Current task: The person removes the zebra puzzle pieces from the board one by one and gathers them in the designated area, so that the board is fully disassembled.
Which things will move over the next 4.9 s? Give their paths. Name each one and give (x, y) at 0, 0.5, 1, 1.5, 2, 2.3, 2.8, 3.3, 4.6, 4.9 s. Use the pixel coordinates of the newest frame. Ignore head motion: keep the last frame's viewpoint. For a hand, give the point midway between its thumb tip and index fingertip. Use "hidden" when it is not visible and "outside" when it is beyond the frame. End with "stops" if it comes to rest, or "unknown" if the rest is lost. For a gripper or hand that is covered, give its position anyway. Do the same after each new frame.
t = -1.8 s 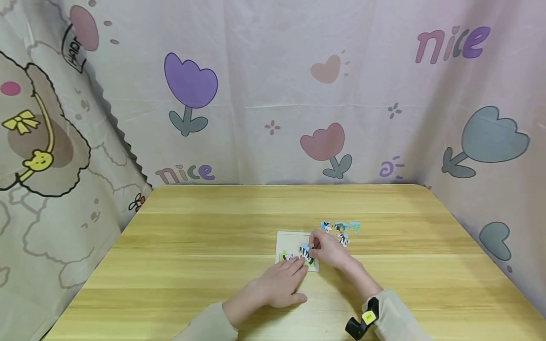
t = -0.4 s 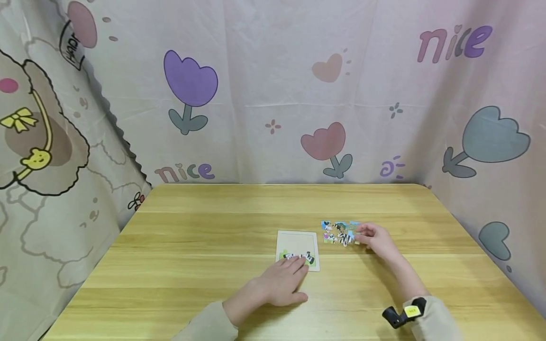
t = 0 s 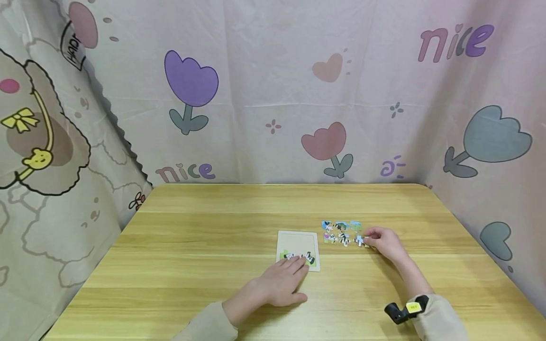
green corner puzzle piece: (285, 255) (285, 255) (285, 255) (285, 255) (286, 257) (285, 257) (285, 256) (285, 255) (329, 254) (339, 256)
right hand: (361, 241) (358, 240) (355, 235) (310, 240) (284, 257) (283, 263) (282, 261) (282, 259) (325, 249) (333, 252)

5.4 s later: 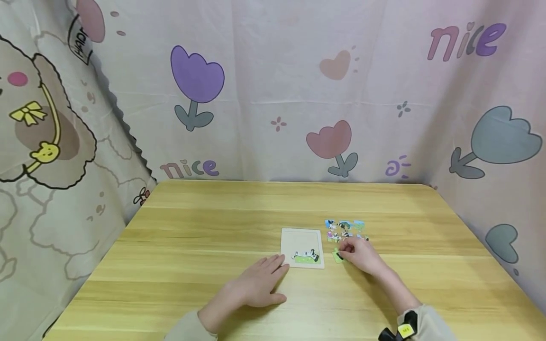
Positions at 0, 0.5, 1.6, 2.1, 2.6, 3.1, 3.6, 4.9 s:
green edge puzzle piece with zebra legs: (302, 258) (302, 258) (300, 257) (300, 256) (301, 256) (316, 244) (351, 245) (349, 253)
right hand: (335, 255) (332, 256) (300, 261) (300, 261) (300, 260) (314, 249) (349, 249) (346, 246)

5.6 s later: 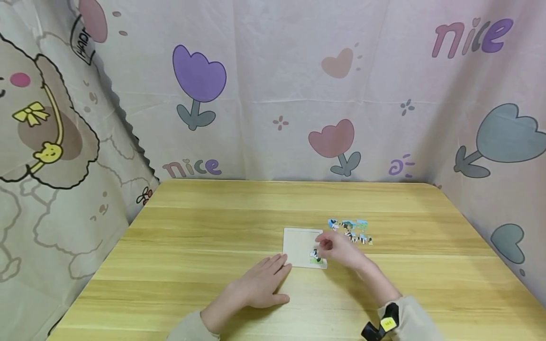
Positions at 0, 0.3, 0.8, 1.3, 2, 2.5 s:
green, black and white corner puzzle piece: (317, 256) (317, 255) (316, 256) (319, 255) (372, 256) (375, 257)
right hand: (313, 251) (311, 261) (310, 262) (316, 254) (367, 252) (370, 255)

